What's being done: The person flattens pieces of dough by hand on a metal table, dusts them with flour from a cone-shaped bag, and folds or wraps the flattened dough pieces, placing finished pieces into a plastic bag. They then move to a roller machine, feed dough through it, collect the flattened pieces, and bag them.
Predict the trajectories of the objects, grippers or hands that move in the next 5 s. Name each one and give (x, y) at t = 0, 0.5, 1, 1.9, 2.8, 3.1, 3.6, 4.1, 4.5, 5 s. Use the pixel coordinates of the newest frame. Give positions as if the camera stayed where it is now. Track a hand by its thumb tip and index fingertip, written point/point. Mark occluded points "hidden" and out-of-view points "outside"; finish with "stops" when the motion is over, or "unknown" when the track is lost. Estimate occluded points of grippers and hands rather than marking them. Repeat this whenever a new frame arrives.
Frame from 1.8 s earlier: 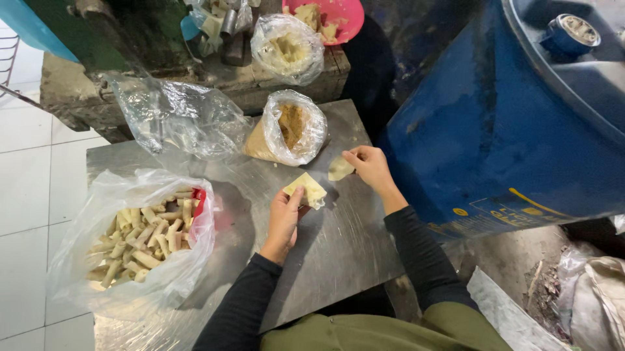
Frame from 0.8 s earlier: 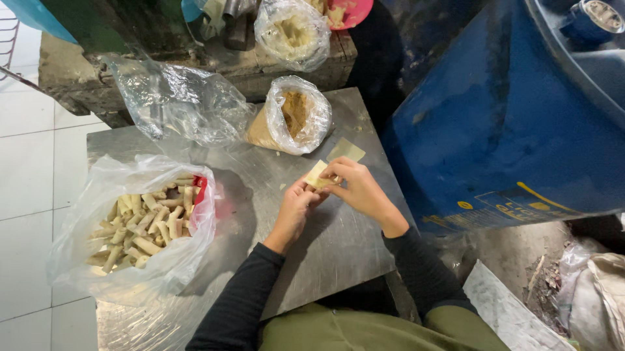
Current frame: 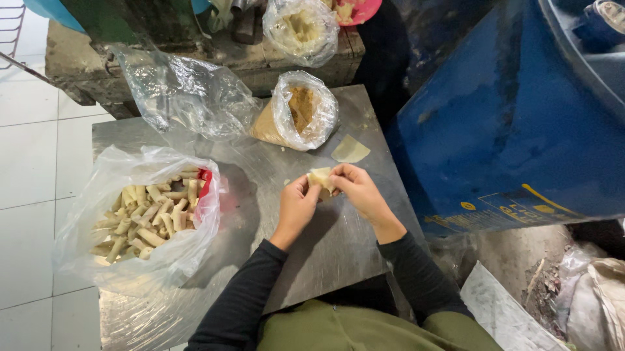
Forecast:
pale dough sheet stack, thinning to one sheet: (321, 179) (317, 187) (316, 174) (318, 181) (318, 191) (321, 192) (332, 209) (310, 221) (311, 214) (337, 200)
thin pale dough sheet: hidden hidden hidden (336, 173) (351, 165) (353, 164) (364, 177) hidden hidden hidden
thin pale dough sheet: hidden hidden hidden hidden hidden hidden hidden (350, 182) (347, 192) (368, 186)
left hand: (320, 182)/(325, 177) (320, 190)/(324, 185) (314, 175)/(316, 172) (312, 181)/(316, 175) (313, 191)/(316, 183) (317, 192)/(320, 185) (336, 212)/(338, 205) (306, 216)/(309, 210) (312, 233)/(311, 207) (337, 211)/(338, 197)
right hand: (332, 179)/(329, 180) (326, 188)/(327, 182) (372, 137)/(370, 133) (349, 168)/(339, 164) (363, 170)/(358, 168) (363, 170)/(359, 168) (337, 221)/(341, 201) (359, 185)/(356, 181) (358, 205)/(352, 199) (352, 216)/(357, 197)

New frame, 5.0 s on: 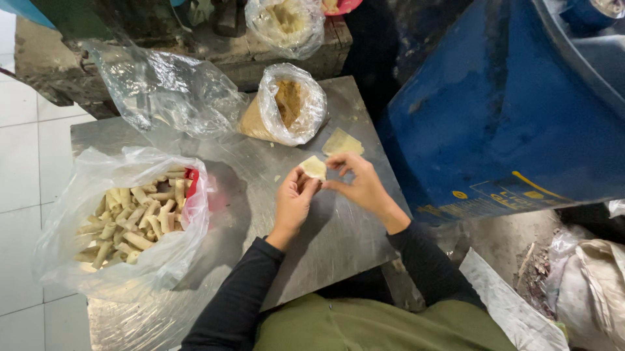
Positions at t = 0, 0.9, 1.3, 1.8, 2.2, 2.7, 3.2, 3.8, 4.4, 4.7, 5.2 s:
pale dough sheet stack, thinning to one sheet: (312, 168) (318, 181) (301, 180) (295, 176) (307, 177) (380, 192) (382, 163) (358, 144) (358, 144) (353, 149) (355, 152)
jagged-edged pale dough sheet: hidden hidden (348, 162) (334, 167) (349, 157) (349, 157) hidden hidden hidden hidden hidden
left hand: (314, 179)/(315, 166) (316, 200)/(318, 194) (285, 191)/(287, 189) (289, 193)/(284, 182) (315, 194)/(314, 183) (408, 212)/(407, 207) (426, 166)/(416, 162) (395, 133)/(382, 119) (357, 123)/(359, 117) (366, 135)/(367, 131) (372, 139)/(374, 137)
right hand: (327, 182)/(331, 164) (322, 208)/(325, 196) (362, 156)/(360, 153) (344, 183)/(336, 179) (356, 185)/(350, 177) (427, 203)/(415, 192) (435, 158)/(436, 151) (416, 56)/(420, 41) (375, 88)/(375, 80) (392, 134)/(392, 127) (392, 139)/(392, 134)

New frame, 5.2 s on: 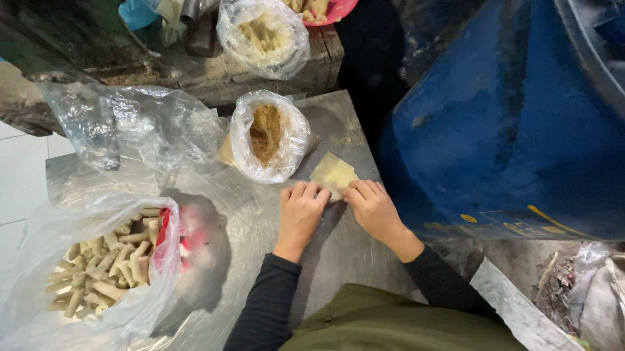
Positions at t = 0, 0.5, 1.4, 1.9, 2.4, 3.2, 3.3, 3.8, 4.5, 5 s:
left hand: (324, 200)/(326, 197) (328, 207)/(332, 201) (325, 210)/(317, 196) (305, 191)/(298, 177) (302, 176)/(295, 163) (330, 209)/(310, 184) (337, 218)/(319, 193) (352, 233)/(338, 209) (348, 223)/(335, 199) (354, 236)/(340, 214)
right hand: (347, 200)/(346, 195) (350, 209)/(347, 202) (303, 32)/outside (292, 27)/outside (292, 25)/outside (353, 165)/(338, 171) (363, 195)/(344, 196) (398, 212)/(363, 210) (384, 172)/(349, 163) (384, 207)/(357, 207)

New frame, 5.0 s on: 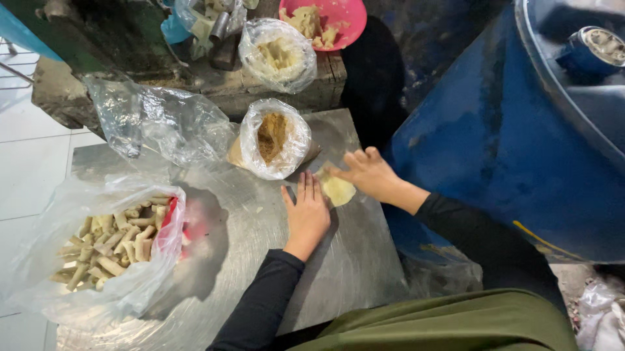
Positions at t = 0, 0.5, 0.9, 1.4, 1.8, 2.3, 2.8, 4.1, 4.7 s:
pale dough sheet stack, thinning to one sheet: (338, 188) (338, 188) (351, 219) (286, 263) (242, 277) (230, 290) (228, 305) (232, 325) (219, 321)
jagged-edged pale dough sheet: hidden hidden hidden (301, 241) (273, 249) (267, 260) stops
small clear plastic spoon: hidden hidden hidden hidden hidden (184, 224) (197, 268) hidden hidden
left hand: (324, 199)/(313, 178) (337, 232)/(326, 221) (347, 254)/(342, 252) (244, 320)/(237, 308) (163, 333)/(154, 321) (141, 350)/(137, 339) outside outside outside
right hand: (351, 171)/(326, 168) (377, 221)/(345, 216) (371, 275)/(370, 253) (228, 212)/(227, 203) (160, 214)/(160, 202) (193, 217)/(188, 213) (224, 278)/(221, 271) (162, 317)/(167, 304) outside

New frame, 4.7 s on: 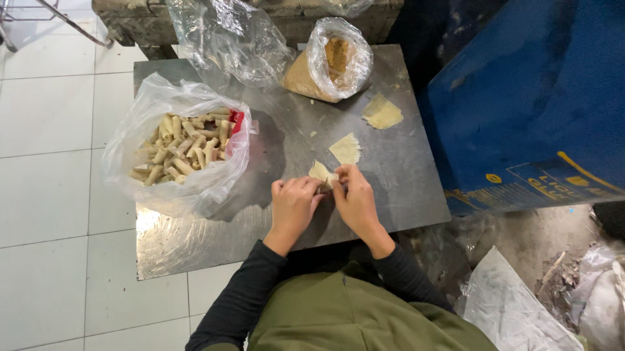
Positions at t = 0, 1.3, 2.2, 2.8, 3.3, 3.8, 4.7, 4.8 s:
pale dough sheet stack, thinning to one sheet: (322, 176) (322, 167) (318, 155) (189, 154) stops
jagged-edged pale dough sheet: (346, 149) (346, 149) (348, 152) (332, 151) (338, 143) (334, 149) (329, 143) (329, 143)
left hand: (321, 196)/(319, 184) (322, 174)/(315, 172) (326, 154)/(317, 144) (303, 141)/(274, 119) (338, 130)/(335, 127) (330, 134)/(325, 121) (315, 118)/(310, 107) (316, 118)/(310, 107)
right hand: (335, 183)/(340, 172) (328, 171)/(335, 160) (353, 137)/(352, 126) (345, 133)/(339, 119) (360, 126)/(357, 118) (374, 46)/(377, 39) (364, 15)/(359, 13) (367, 19)/(361, 17)

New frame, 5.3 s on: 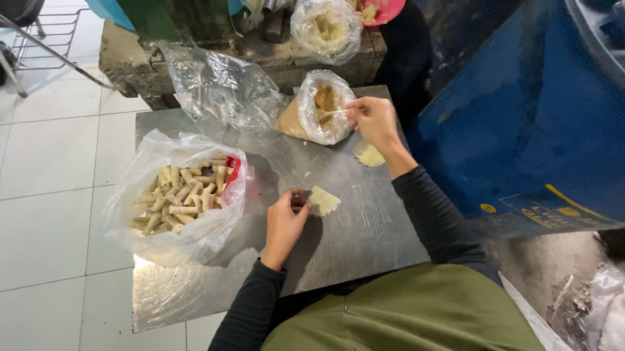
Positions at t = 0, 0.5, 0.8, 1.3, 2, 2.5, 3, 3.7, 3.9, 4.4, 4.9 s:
jagged-edged pale dough sheet: (323, 201) (324, 203) (327, 210) (331, 214) (325, 210) (321, 212) (323, 216) (325, 210) (324, 207) (324, 202) (316, 191)
small clear plastic spoon: (334, 113) (347, 169) (334, 209) (361, 200) hidden hidden hidden hidden hidden hidden hidden
left hand: (309, 204)/(302, 192) (310, 207)/(303, 195) (314, 213)/(307, 201) (317, 214)/(311, 204) (323, 217)/(320, 213) (318, 224)/(317, 221) (319, 218)/(321, 214) (321, 215)/(319, 214) (318, 208)/(313, 207) (317, 202)/(310, 200) (317, 188)/(311, 186)
right hand: (350, 110)/(346, 107) (378, 171)/(375, 169) (369, 210)/(360, 205) (392, 207)/(382, 204) (338, 213)/(342, 209) (332, 225)/(326, 215) (332, 216)/(332, 210) (330, 215)/(332, 213) (328, 207)/(333, 207) (328, 199)/(331, 195) (373, 180)/(378, 171)

